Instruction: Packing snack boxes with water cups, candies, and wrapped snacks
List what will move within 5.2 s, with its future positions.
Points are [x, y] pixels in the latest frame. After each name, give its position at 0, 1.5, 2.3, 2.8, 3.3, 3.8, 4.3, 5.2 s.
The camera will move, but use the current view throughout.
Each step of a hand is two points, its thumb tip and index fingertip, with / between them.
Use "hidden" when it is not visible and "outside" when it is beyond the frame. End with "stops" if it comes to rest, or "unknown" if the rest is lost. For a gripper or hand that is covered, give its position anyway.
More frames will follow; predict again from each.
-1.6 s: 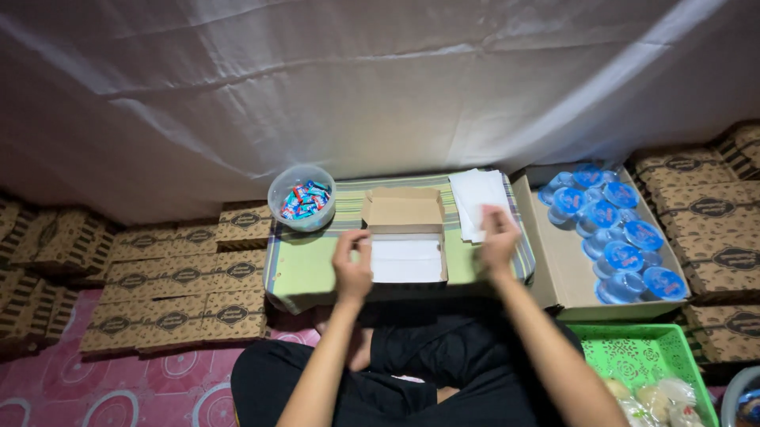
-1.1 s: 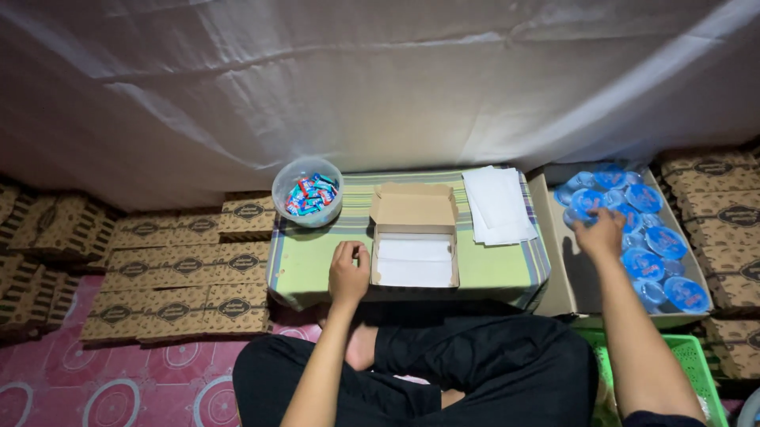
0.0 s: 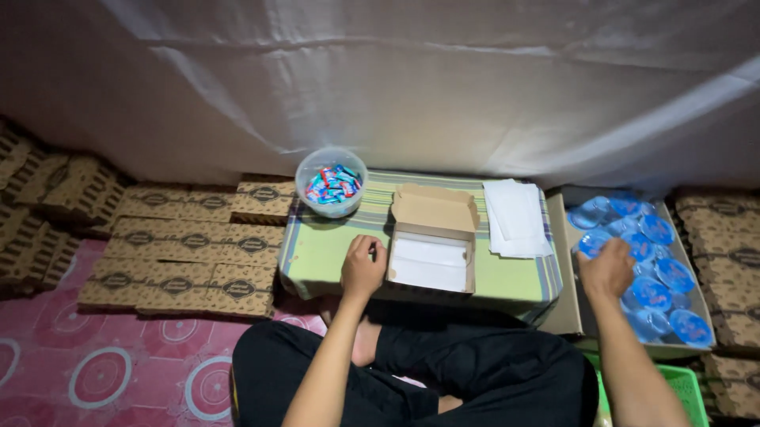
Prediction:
water cup with blue lid: [593, 246] [427, 248] [417, 249] [416, 255] [415, 259] stops
left hand: [379, 246]/[379, 249] [396, 250]/[394, 242] [423, 266]/[401, 235] [428, 272]/[404, 238] [413, 291]/[389, 244] [415, 292]/[396, 249] [415, 290]/[397, 249] [357, 227]/[367, 212]
right hand: [581, 252]/[605, 251] [437, 259]/[448, 229] [416, 264]/[440, 226] [427, 243]/[425, 233] [425, 244]/[425, 236] [420, 242]/[419, 238] [422, 250]/[426, 229] [478, 259]/[480, 255]

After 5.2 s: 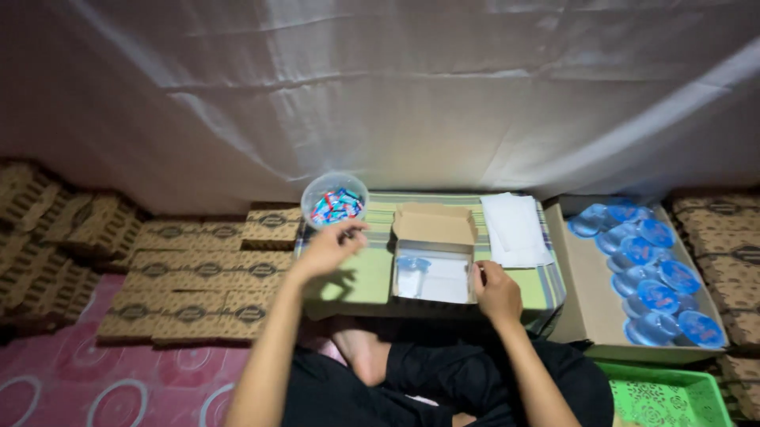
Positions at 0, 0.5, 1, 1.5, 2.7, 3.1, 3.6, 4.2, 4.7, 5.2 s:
teal wrapped candy: hidden hidden [330, 207] [402, 320] [440, 262] [417, 250] stops
left hand: [357, 245]/[366, 230] [341, 202]/[345, 202] [329, 209]/[335, 202] [397, 329]/[399, 318] [386, 284]/[385, 279] [394, 287]/[390, 279] [394, 289]/[390, 278] [392, 291]/[389, 276] [392, 291]/[389, 276] [385, 300]/[383, 278]
right hand: [476, 270]/[477, 266] [476, 268]/[477, 268] [475, 270]/[476, 270] [470, 315]/[468, 312] [453, 267]/[452, 264] [432, 251]/[423, 250] [424, 246]/[425, 264] [491, 270]/[488, 263] [578, 281]/[579, 280] [613, 274]/[613, 276]

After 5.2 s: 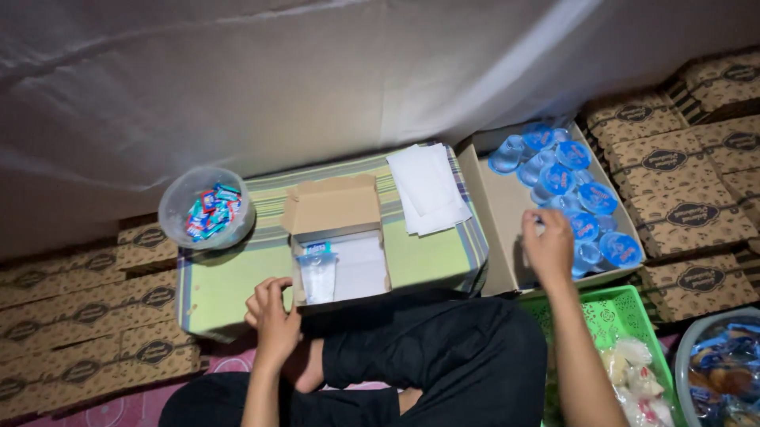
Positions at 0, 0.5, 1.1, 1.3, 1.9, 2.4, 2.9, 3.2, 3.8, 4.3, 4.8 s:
thin clear straw: hidden hidden hidden [588, 111] [500, 174] [404, 244] [362, 237] hidden hidden hidden [341, 241]
right hand: [529, 216]/[530, 217] [558, 146]/[571, 128] [563, 130]/[573, 112] [592, 122]/[602, 97] [565, 234]/[571, 205] [400, 247]/[416, 223] [363, 241]/[360, 235] [364, 236]/[360, 241] [366, 234]/[365, 240] [364, 235]/[365, 245] [364, 243]/[362, 248]

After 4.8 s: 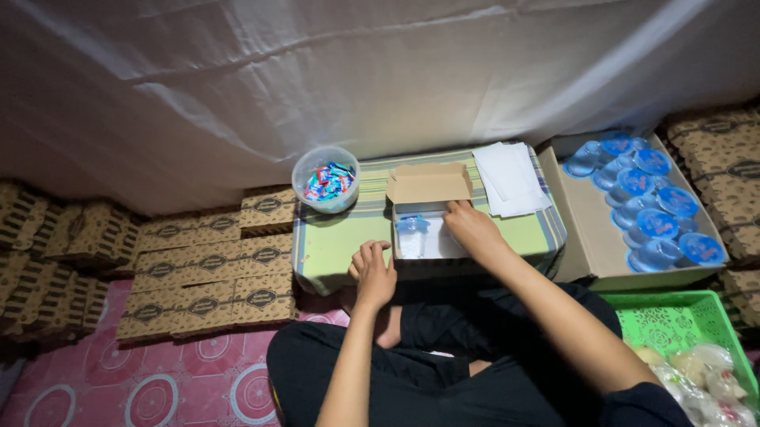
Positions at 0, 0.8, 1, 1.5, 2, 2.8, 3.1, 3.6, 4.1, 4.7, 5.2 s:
brown cake in clear wrap: hidden hidden hidden hidden hidden hidden hidden [701, 363] [698, 372] [592, 298] [475, 317]
left hand: [394, 258]/[388, 248] [392, 259]/[387, 248] [392, 259]/[386, 248] [391, 261]/[386, 249] [390, 267]/[385, 248] [386, 266]/[381, 249] [388, 265]/[383, 248] [385, 266]/[381, 249] [386, 267]/[382, 250] [411, 274]/[394, 263] [469, 330]/[465, 285]
right hand: [455, 216]/[452, 222] [464, 235]/[465, 221] [473, 229]/[481, 214] [472, 221]/[471, 214] [650, 247]/[651, 254] [692, 388]/[739, 405] [676, 364]/[718, 372] [637, 309]/[661, 295] [670, 371]/[722, 365] [569, 309]/[609, 281] [481, 344]/[482, 300]

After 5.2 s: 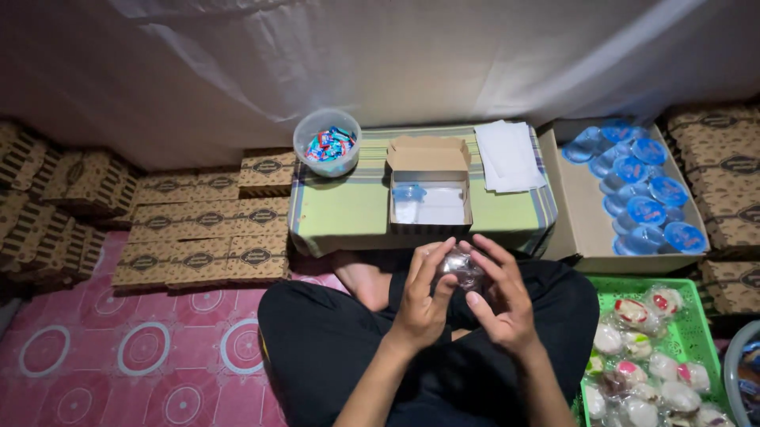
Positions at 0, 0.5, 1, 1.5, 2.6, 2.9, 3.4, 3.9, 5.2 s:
brown cake in clear wrap: [461, 268] [447, 267] [438, 254] [442, 221] [437, 215] [442, 214] [440, 216] [440, 216] hidden
Susu Vanila bun packet: hidden hidden hidden hidden hidden hidden hidden outside [561, 237]
left hand: [453, 278]/[454, 238] [441, 302]/[433, 245] [435, 273]/[434, 233] [423, 234]/[434, 202] [432, 239]/[432, 208] [426, 230]/[435, 206] [424, 231]/[430, 209] [428, 230]/[433, 203] [482, 239]/[475, 210]
right hand: [464, 296]/[469, 255] [455, 281]/[455, 240] [444, 272]/[447, 233] [452, 235]/[447, 205] [447, 237]/[444, 211] [457, 239]/[447, 206] [466, 238]/[466, 208] outside [577, 237]/[585, 234]

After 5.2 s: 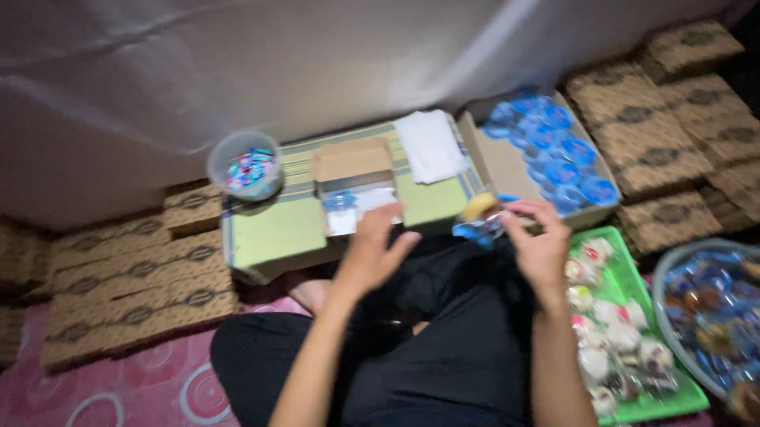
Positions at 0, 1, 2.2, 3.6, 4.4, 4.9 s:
Susu Vanila bun packet: [488, 218] [386, 237] [375, 245] [371, 224] [375, 187] [372, 191]
left hand: [415, 237]/[404, 209] [367, 226]/[365, 220] [343, 240]/[350, 242] [333, 213]/[340, 213] [354, 200]/[344, 189] [359, 206]/[355, 191]
right hand: [502, 215]/[508, 211] [393, 205]/[390, 201] [400, 231]/[399, 223] [397, 227]/[399, 220] [403, 190]/[408, 180] [396, 194]/[398, 187]

